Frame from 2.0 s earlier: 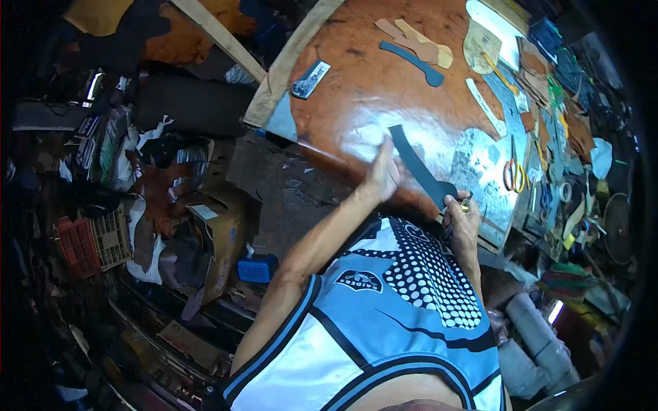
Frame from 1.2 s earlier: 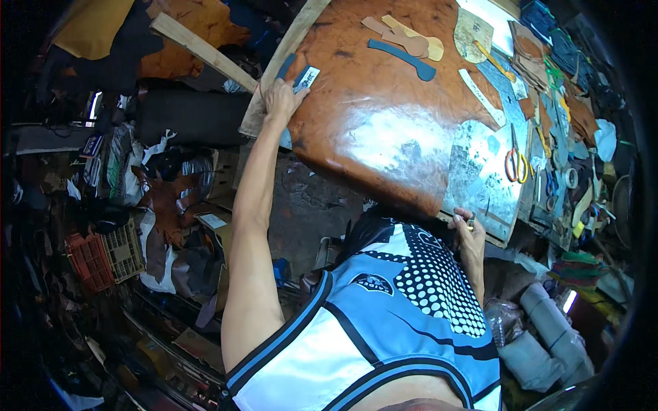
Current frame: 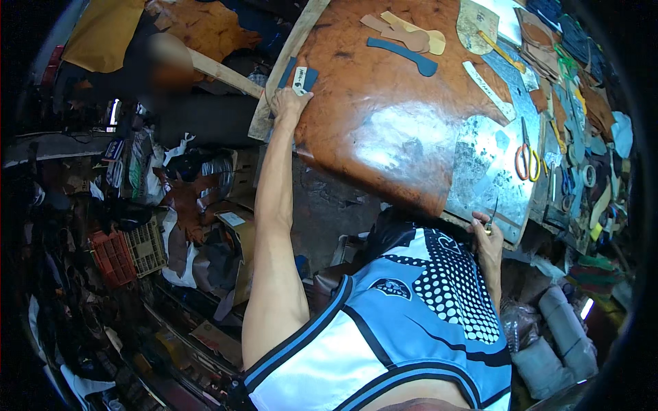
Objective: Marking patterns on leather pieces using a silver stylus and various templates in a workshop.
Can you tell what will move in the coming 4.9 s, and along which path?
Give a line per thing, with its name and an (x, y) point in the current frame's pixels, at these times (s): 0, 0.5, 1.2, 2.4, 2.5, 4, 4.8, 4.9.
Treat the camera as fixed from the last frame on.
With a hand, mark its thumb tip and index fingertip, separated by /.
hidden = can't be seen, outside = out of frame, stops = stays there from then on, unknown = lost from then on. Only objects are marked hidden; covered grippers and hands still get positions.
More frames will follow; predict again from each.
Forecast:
long dark blue leather strip: (404, 53) (404, 53) (404, 53) (404, 53) (404, 53) (404, 53) (451, 145) (454, 144)
short template with handwriting: (299, 80) (353, 63) (470, 102) (486, 126) (500, 133) (532, 118) stops
stylus tool with brass collar: (489, 224) (493, 212) (500, 215) (505, 201) (506, 202) (473, 211) (506, 161) (507, 168)
left hand: (311, 95)/(289, 94) (331, 83)/(330, 69) (432, 85)/(428, 69) (474, 148)/(477, 140) (482, 159)/(489, 148) (396, 74)/(379, 61) (450, 193)/(451, 183) (455, 202)/(459, 186)
right hand: (475, 220)/(473, 215) (482, 205)/(479, 199) (489, 207)/(485, 201) (511, 169)/(501, 164) (514, 170)/(503, 166) (461, 191)/(454, 191) (504, 161)/(509, 150) (494, 152)/(499, 137)

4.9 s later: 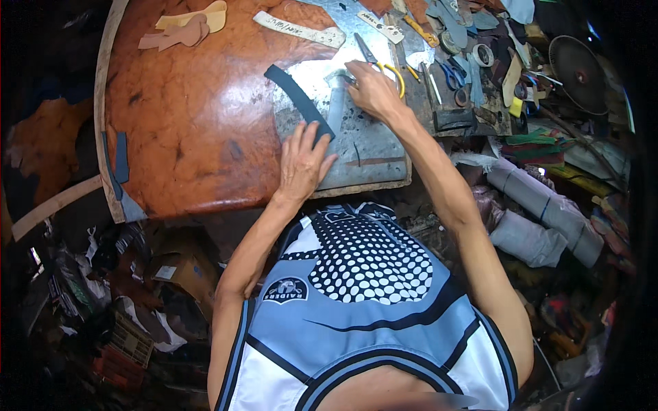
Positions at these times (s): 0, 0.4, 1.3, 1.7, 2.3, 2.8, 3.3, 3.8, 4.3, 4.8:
long dark blue leather strip: (300, 101) (305, 103) (304, 102) (338, 116) (338, 113) (334, 98) (322, 127) hidden hidden hidden
long curved gray metal template: (336, 103) (347, 140) (393, 135) (359, 108) (367, 103) (376, 100) (341, 131) (333, 136) stops
stylus tool with brass collar: (372, 91) (387, 118) (419, 183) (394, 147) (398, 136) (406, 130) (380, 160) (368, 166) (371, 166) (364, 166)
left hand: (330, 155)/(325, 139) (359, 193)/(355, 162) (331, 148)/(316, 119) (353, 172)/(350, 153) (342, 161)/(339, 147) (328, 142)/(323, 140) (343, 179)/(337, 169) (326, 142)/(304, 111) (332, 146)/(309, 114) (331, 146)/(308, 112)
right hand: (349, 84)/(348, 66) (359, 136)/(349, 111) (402, 178)/(401, 167) (379, 145)/(376, 133) (384, 136)/(381, 124) (389, 130)/(386, 118) (367, 160)/(363, 148) (362, 167)/(353, 147) stops

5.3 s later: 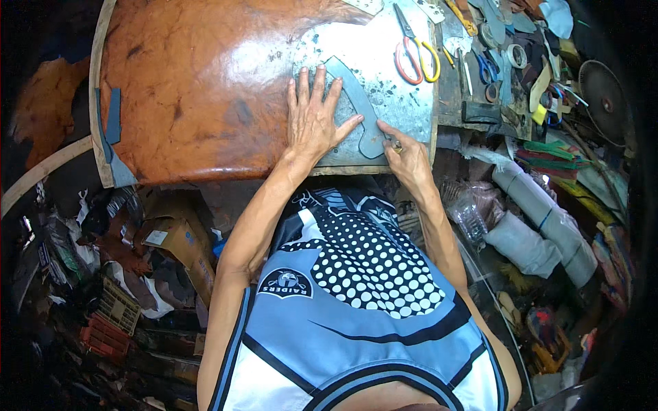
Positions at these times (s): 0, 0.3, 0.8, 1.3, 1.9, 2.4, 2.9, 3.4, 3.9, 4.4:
stylus tool with brass collar: (395, 145) (396, 146) (397, 158) (394, 152) (379, 120) (373, 120) (381, 144) (386, 156) (407, 156) (386, 124)
right hand: (388, 145)/(382, 124) (390, 144)/(383, 124) (388, 155)/(385, 134) (383, 151)/(383, 132) (381, 128)/(383, 108) (375, 126)/(375, 110) (383, 150)/(384, 134) (387, 164)/(390, 149) (400, 160)/(409, 144) (393, 132)/(397, 122)

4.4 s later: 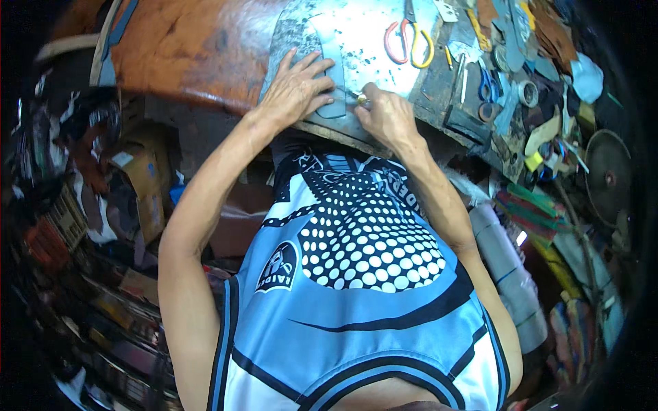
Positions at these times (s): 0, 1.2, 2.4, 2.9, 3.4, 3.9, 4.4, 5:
long dark blue leather strip: hidden hidden hidden hidden hidden hidden (308, 52) (272, 61)
long curved gray metal template: (333, 65) (333, 65) (333, 65) (333, 65) (333, 65) (333, 65) (329, 69) (309, 58)
stylus tool with brass collar: (360, 99) (351, 119) (367, 112) (406, 110) (384, 134) (375, 124) (364, 71) (344, 76)
left hand: (329, 98)/(328, 87) (331, 101)/(335, 82) (338, 108)/(333, 90) (335, 96)/(333, 85) (294, 113)/(303, 100) (306, 98)/(313, 77) (318, 83)/(322, 74) (304, 65)/(326, 68)
right hand: (364, 108)/(372, 101) (361, 124)/(348, 113) (383, 112)/(366, 107) (400, 118)/(402, 103) (373, 144)/(381, 126) (354, 115)/(377, 107) (341, 72)/(355, 73) (320, 78)/(329, 79)

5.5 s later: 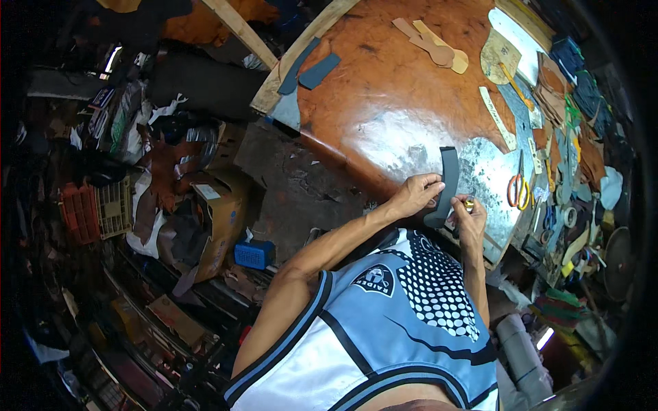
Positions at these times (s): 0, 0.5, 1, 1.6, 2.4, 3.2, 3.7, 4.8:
long dark blue leather strip: (448, 186) (411, 134) (310, 61) (317, 65) stops
short template with handwriting: (535, 155) (535, 155) (535, 155) (535, 155) (535, 155) (535, 155) (535, 155) (525, 169)
short dark blue leather piece: (319, 72) (319, 72) (319, 72) (327, 61) (294, 49) (321, 54) stops
long curved gray metal template: (452, 183) (429, 165) (466, 212) (479, 224) (477, 241) (485, 224) (502, 208) (507, 178)
stylus tool with brass collar: (468, 206) (450, 180) (476, 230) (483, 246) (483, 257) (487, 238) (499, 211) (535, 193)
short tan leather piece: (433, 50) (433, 50) (433, 50) (433, 50) (433, 50) (431, 51) (450, 86) (472, 196)
left hand: (441, 188)/(446, 188) (405, 142)/(407, 143) (303, 61)/(297, 55) (323, 71)/(317, 69) (291, 41)/(284, 47) (442, 69)/(426, 63) (453, 99)/(452, 95) (454, 222)/(455, 213)
right hand: (454, 197)/(454, 200) (438, 171)/(438, 176) (469, 218)/(471, 219) (481, 230)/(481, 230) (479, 246)/(479, 245) (479, 229)/(479, 232) (496, 211)/(492, 210) (524, 188)/(524, 183)

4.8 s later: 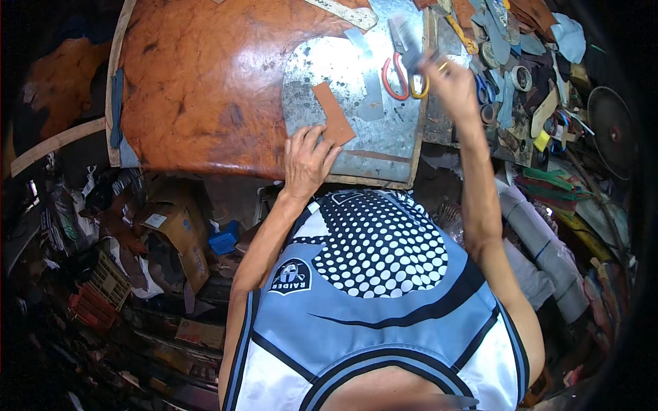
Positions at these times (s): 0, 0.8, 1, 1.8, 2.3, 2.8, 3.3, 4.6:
short template with handwriting: (408, 43) (339, 114) stops
stylus tool with brass collar: (444, 68) (366, 129) (366, 129) (372, 141) stops
short tan leather piece: (334, 114) (328, 85) (330, 97) (341, 144) stops
left hand: (336, 150)/(330, 140) (335, 143)/(330, 126) (333, 131)/(329, 105) (332, 130)/(330, 99) (334, 133)/(329, 99) (335, 137)/(331, 104) (335, 139)/(330, 105) (335, 123)/(332, 99)
right hand: (421, 68)/(423, 60) (352, 129)/(356, 110) (354, 129)/(357, 111) (360, 139)/(359, 121) (361, 138)/(360, 121) (363, 138)/(362, 122) (362, 140)/(361, 123) (363, 141)/(368, 123)

